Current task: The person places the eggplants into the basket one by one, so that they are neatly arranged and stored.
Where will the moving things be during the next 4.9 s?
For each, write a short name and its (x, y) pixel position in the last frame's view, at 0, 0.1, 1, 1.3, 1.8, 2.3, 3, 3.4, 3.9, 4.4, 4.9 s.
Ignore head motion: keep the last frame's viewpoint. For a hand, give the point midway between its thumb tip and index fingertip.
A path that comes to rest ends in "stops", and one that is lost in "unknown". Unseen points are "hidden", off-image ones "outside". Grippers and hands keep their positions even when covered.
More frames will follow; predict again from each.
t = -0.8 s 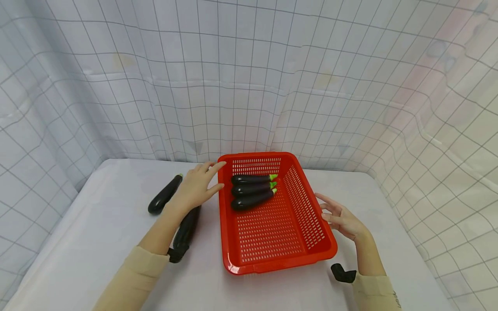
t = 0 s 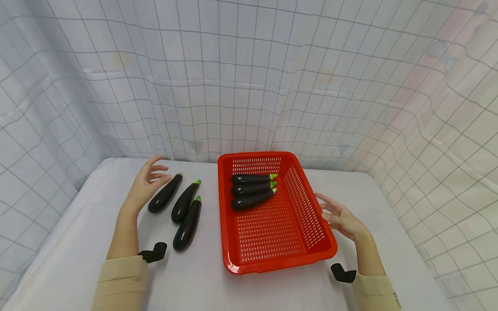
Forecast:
dark purple eggplant: (165, 194) (165, 194) (165, 194) (165, 194) (167, 193) (166, 192) (170, 175) (181, 169) (202, 165) (226, 169) (250, 177)
left hand: (159, 166) (155, 167) (153, 185) (154, 189) (156, 192) (155, 190) (157, 178) (169, 172) (189, 171) (213, 175) (238, 186)

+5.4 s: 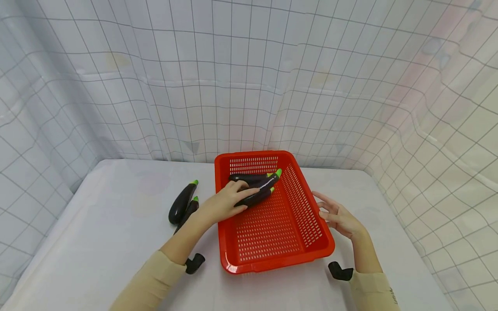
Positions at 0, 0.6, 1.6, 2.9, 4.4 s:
dark purple eggplant: (258, 189) (263, 206) (257, 210) (257, 208) (254, 211)
left hand: (245, 200) (252, 213) (245, 218) (252, 205) (160, 182)

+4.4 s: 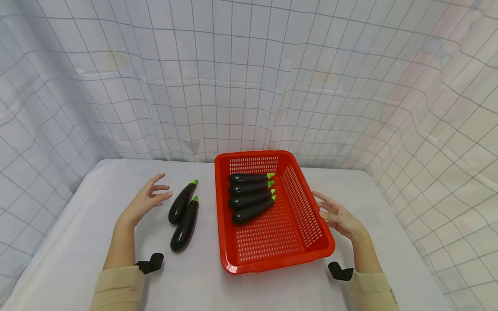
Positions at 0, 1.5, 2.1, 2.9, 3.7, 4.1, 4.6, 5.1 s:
dark purple eggplant: (181, 202) (182, 202) (182, 200) (183, 185) (212, 178) (233, 181) (253, 190) (261, 205)
left hand: (160, 182) (173, 200) (171, 200) (170, 186) (199, 182) (220, 187) (240, 199) (250, 212)

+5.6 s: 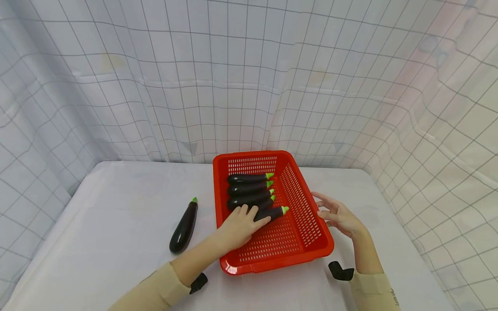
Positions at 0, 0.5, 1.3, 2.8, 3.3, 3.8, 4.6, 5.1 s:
dark purple eggplant: (263, 218) (258, 222) (257, 224) (256, 228) stops
left hand: (254, 226) (249, 232) (243, 234) (230, 200) (193, 191) (171, 202) (163, 218) (168, 224)

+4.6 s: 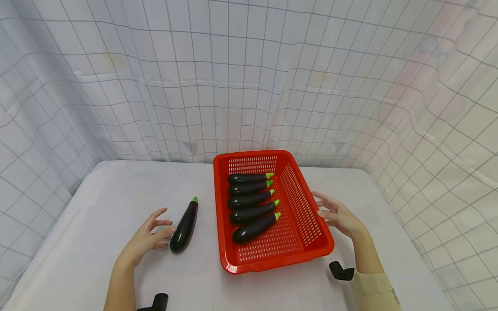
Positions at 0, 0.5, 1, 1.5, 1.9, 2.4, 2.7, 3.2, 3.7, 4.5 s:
dark purple eggplant: (184, 225) (184, 225) (186, 227) (187, 225) (187, 223) (187, 212) (186, 204) (201, 190) (231, 191) (264, 217)
left hand: (163, 217) (169, 223) (175, 226) (178, 226) (176, 224) (174, 217) (174, 210) (189, 200) (219, 204) (251, 226)

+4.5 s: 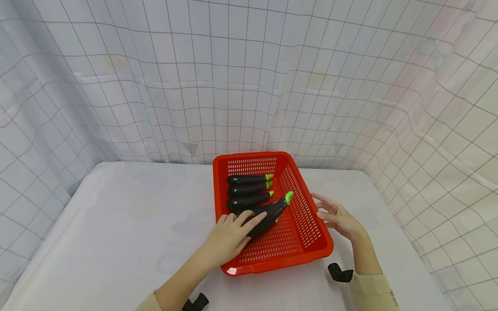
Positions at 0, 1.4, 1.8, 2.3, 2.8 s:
dark purple eggplant: (264, 219) (269, 239) stops
left hand: (250, 227) (253, 250) stops

